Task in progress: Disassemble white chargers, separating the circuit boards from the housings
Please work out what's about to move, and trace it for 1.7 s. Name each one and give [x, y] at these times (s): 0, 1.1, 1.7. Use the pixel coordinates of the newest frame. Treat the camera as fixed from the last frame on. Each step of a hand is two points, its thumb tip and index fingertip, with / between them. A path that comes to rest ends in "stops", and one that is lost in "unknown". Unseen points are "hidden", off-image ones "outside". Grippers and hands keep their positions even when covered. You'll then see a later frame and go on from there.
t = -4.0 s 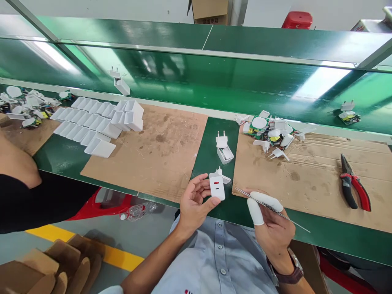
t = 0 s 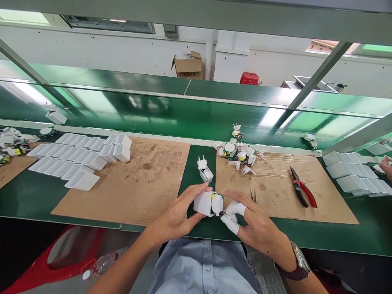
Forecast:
white charger housing: [203, 203] [191, 192] [191, 192]
circuit board with white plug cap: [217, 205] [238, 206] [237, 207]
left hand: [202, 212]/[208, 185] [225, 211]/[229, 203] [225, 212]/[227, 201]
right hand: [229, 215]/[227, 217] [246, 211]/[235, 207] [244, 212]/[234, 208]

